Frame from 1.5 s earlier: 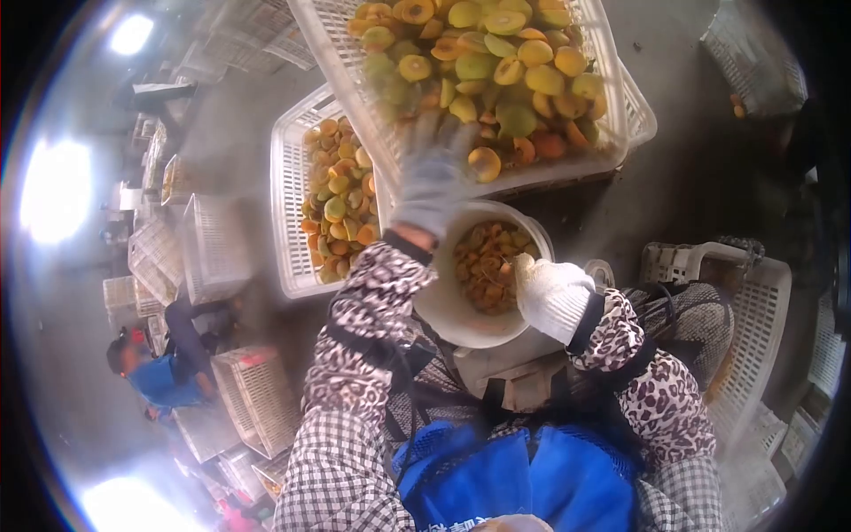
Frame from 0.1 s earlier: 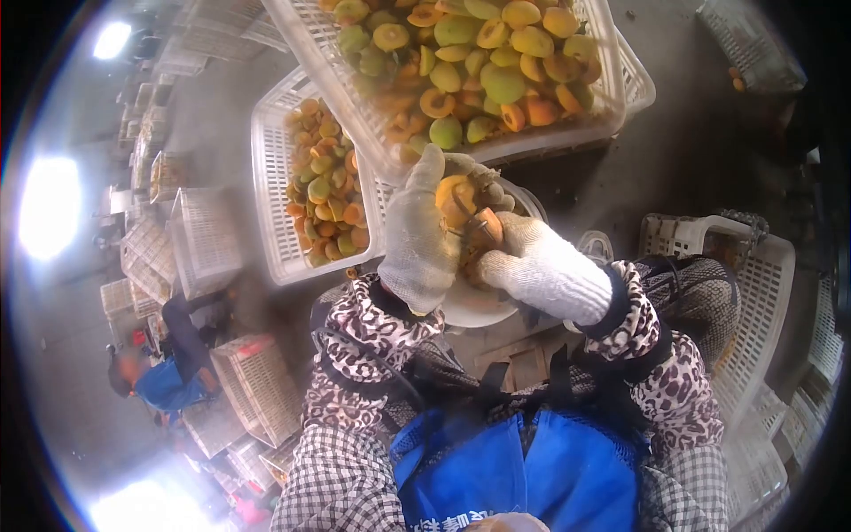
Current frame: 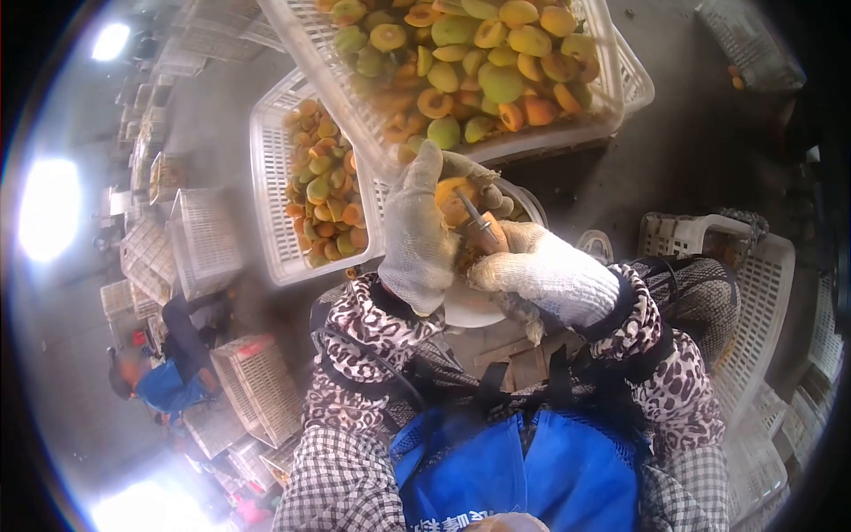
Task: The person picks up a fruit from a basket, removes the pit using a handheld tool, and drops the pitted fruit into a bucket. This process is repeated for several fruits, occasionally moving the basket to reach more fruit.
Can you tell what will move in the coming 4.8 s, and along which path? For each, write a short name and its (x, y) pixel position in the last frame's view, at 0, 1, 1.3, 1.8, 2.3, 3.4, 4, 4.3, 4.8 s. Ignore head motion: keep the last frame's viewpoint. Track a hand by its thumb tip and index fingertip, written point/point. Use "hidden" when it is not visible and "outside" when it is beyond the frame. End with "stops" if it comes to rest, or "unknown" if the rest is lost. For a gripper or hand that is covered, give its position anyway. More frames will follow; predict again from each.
wooden-handled pitting tool: (487, 230) (511, 258) (504, 255) (480, 218) (484, 209) (480, 242) (477, 242) (472, 293) (505, 225)
green-skinned peach half: (444, 132) (444, 132) (450, 126) (437, 172) (454, 192) (464, 208) (450, 205) (337, 180) hidden
orange peach half with dark pit: (435, 102) (435, 102) (435, 102) (435, 102) (435, 102) (435, 102) (435, 102) (435, 102) (445, 128)
left hand: (423, 147)/(476, 170) (358, 120)/(353, 119) (462, 135)/(434, 125) (417, 155)/(442, 144) (476, 186)/(467, 154) (472, 173)/(483, 194) (475, 180)/(477, 186) (397, 163)/(373, 145) (443, 112)/(438, 91)
right hand: (484, 265)/(474, 265) (514, 286)/(523, 274) (531, 265)/(535, 258) (491, 241)/(500, 222) (490, 240)/(497, 194) (480, 273)/(478, 273) (478, 280)/(476, 285) (483, 319)/(465, 301) (533, 237)/(546, 228)

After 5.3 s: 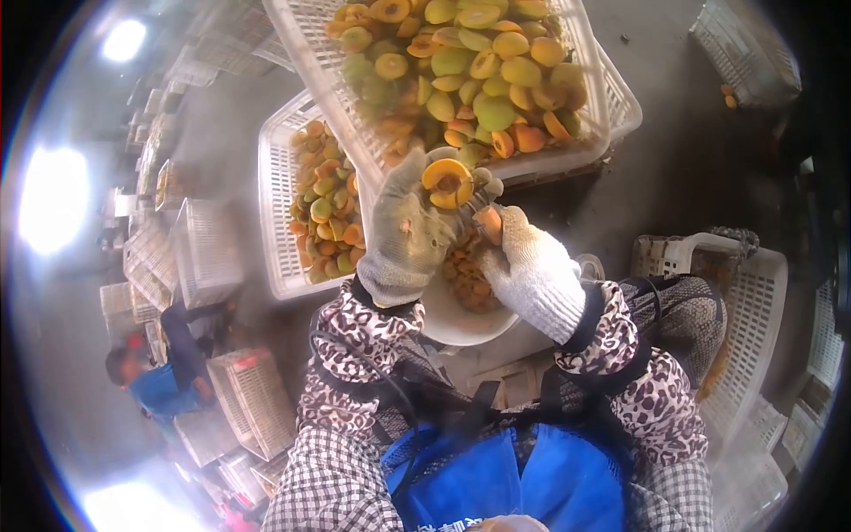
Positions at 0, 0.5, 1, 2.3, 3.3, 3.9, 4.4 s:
wooden-handled pitting tool: (487, 219) (476, 226) (468, 233) (467, 259) (490, 284) (487, 206) (483, 221)
orange peach half with dark pit: (447, 182) (449, 208) (444, 220) (456, 230) hidden hidden hidden
yellow-green peach half: (390, 65) (390, 65) (390, 65) (390, 65) (390, 65) (391, 93) (437, 187)
left hand: (420, 162)/(448, 152) (415, 167)/(459, 176) (415, 176)/(457, 192) (453, 173)/(472, 208) (321, 173)/(311, 171) (397, 94)/(388, 74) (402, 154)/(445, 145)
right hand: (493, 250)/(499, 225) (484, 248)/(493, 238) (477, 253)/(482, 246) (469, 295)/(455, 290) (504, 289)/(514, 284) (489, 235)/(499, 214) (484, 246)/(496, 224)

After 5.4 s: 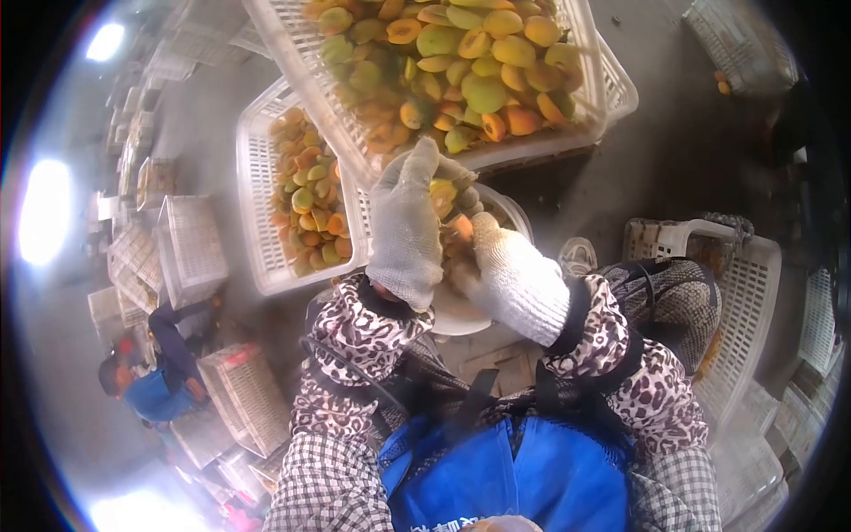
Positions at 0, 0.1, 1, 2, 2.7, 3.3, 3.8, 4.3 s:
wooden-handled pitting tool: (460, 227) (463, 229) (466, 243) (479, 254) (466, 235) (449, 249) (472, 253) (473, 266)
orange peach half: (404, 31) (404, 31) (404, 31) hidden (422, 196) (426, 210) (374, 220) hidden
left hand: (419, 142)/(460, 173) (427, 142)/(464, 174) (442, 149)/(466, 188) (405, 36)/(402, 23) (380, 134)/(435, 161) (401, 156)/(444, 177) (401, 191)/(397, 179) (300, 18)/(283, 16)
right hand: (454, 255)/(463, 238) (461, 254)/(468, 245) (466, 276)/(467, 283) (494, 259)/(507, 252) (464, 263)/(480, 246) (448, 286)/(444, 285) (490, 277)/(494, 269) (490, 267)/(507, 262)

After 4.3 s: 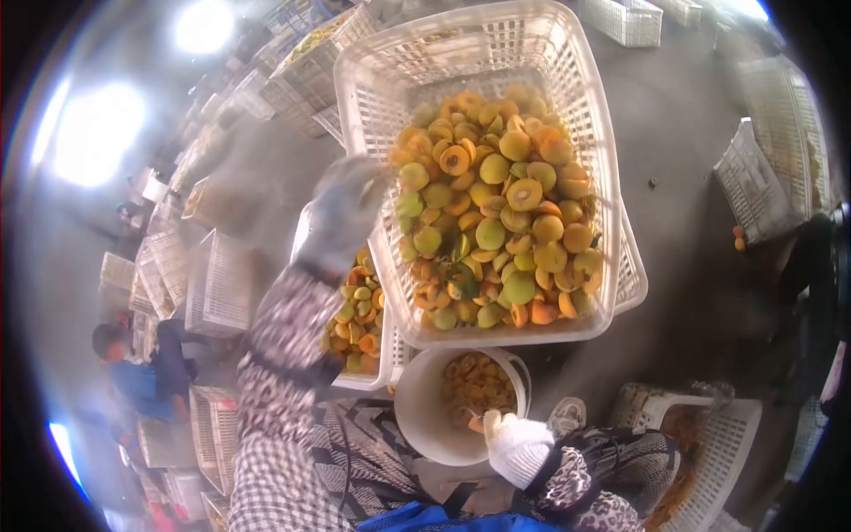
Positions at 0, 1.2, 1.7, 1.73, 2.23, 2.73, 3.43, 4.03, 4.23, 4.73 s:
wooden-handled pitting tool: (475, 423) (457, 408) (443, 411) (442, 414) (447, 423) (493, 431) (472, 415) (516, 341) (507, 336) (493, 315)
orange peach half: (455, 160) (427, 394) (423, 394) (423, 392) (437, 400) hidden hidden hidden hidden hidden
green-skinned peach half: (414, 176) (414, 176) (414, 176) (414, 176) (414, 176) (414, 176) (415, 230) (481, 366) (458, 359) (392, 323)
yellow peach half: hidden hidden hidden hidden hidden hidden hidden hidden (485, 354) (461, 321)
left hand: (390, 187)/(376, 173) (400, 348)/(442, 366) (404, 349)/(439, 369) (404, 345)/(440, 367) (424, 348)/(445, 379) (363, 318)/(354, 303) (423, 243)/(411, 210) (480, 382)/(490, 340) (464, 381)/(467, 336) (371, 311)/(401, 301)
right hand: (487, 427)/(501, 425) (455, 424)/(468, 412) (440, 437)/(442, 425) (439, 440)/(438, 431) (447, 446)/(445, 453) (477, 454)/(482, 447) (479, 423)/(498, 425) (494, 365)/(490, 357) (486, 355)/(481, 349) (469, 333)/(474, 326)

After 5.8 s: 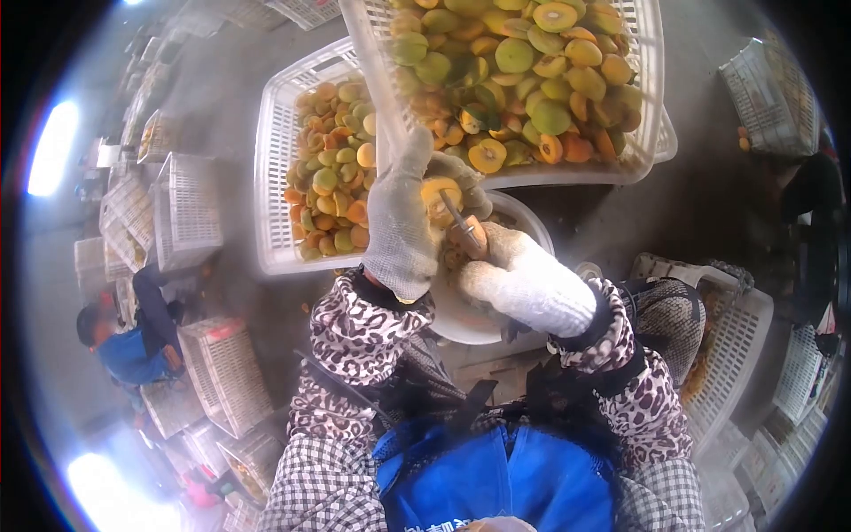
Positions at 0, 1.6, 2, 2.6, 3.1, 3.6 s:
wooden-handled pitting tool: (468, 234) (518, 292) (516, 266) (543, 218) (524, 227) (514, 246)
green-skinned peach half: (440, 199) (367, 204) hidden hidden hidden hidden
yellow peach half: (487, 156) (487, 156) (489, 159) (493, 164) (505, 204) (502, 226)
left hand: (418, 136)/(463, 172) (359, 182)/(355, 177) (473, 165)/(466, 157) (501, 169)/(486, 143) (476, 147)/(520, 171) (508, 186)/(523, 195)
right hand: (461, 267)/(456, 260) (526, 288)/(532, 282) (522, 281)/(530, 274) (534, 246)/(535, 216) (521, 253)/(531, 228) (520, 274)/(528, 252)

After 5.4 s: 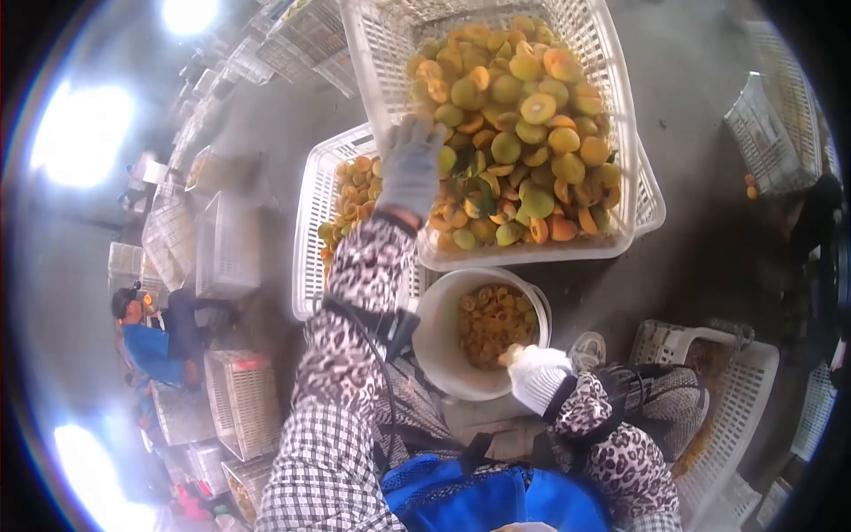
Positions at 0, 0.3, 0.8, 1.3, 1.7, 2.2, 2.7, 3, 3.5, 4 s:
wooden-handled pitting tool: (505, 358) (500, 320) (515, 294) (491, 305) (495, 302) (491, 305) (484, 307) (482, 310) (488, 307) (500, 303)
yellow-green peach half: hidden hidden (442, 175) (460, 269) (472, 286) (477, 291) (473, 286) (470, 292) (478, 294) (479, 291)
left hand: (433, 151)/(434, 139) (427, 153)/(432, 144) (433, 192)/(429, 180) (434, 230)/(473, 236) (458, 247)/(489, 260) (489, 286)/(484, 262) (450, 258)/(480, 252) (468, 252)/(488, 268) (488, 280)/(498, 276) (491, 284)/(492, 269)
right hand: (523, 364)/(529, 362) (510, 337)/(519, 329) (508, 316)/(513, 309) (489, 326)/(502, 309) (493, 326)/(505, 300) (506, 326)/(512, 318) (479, 334)/(487, 323) (482, 335)/(494, 321) (489, 328)/(497, 327) (507, 333)/(514, 313)

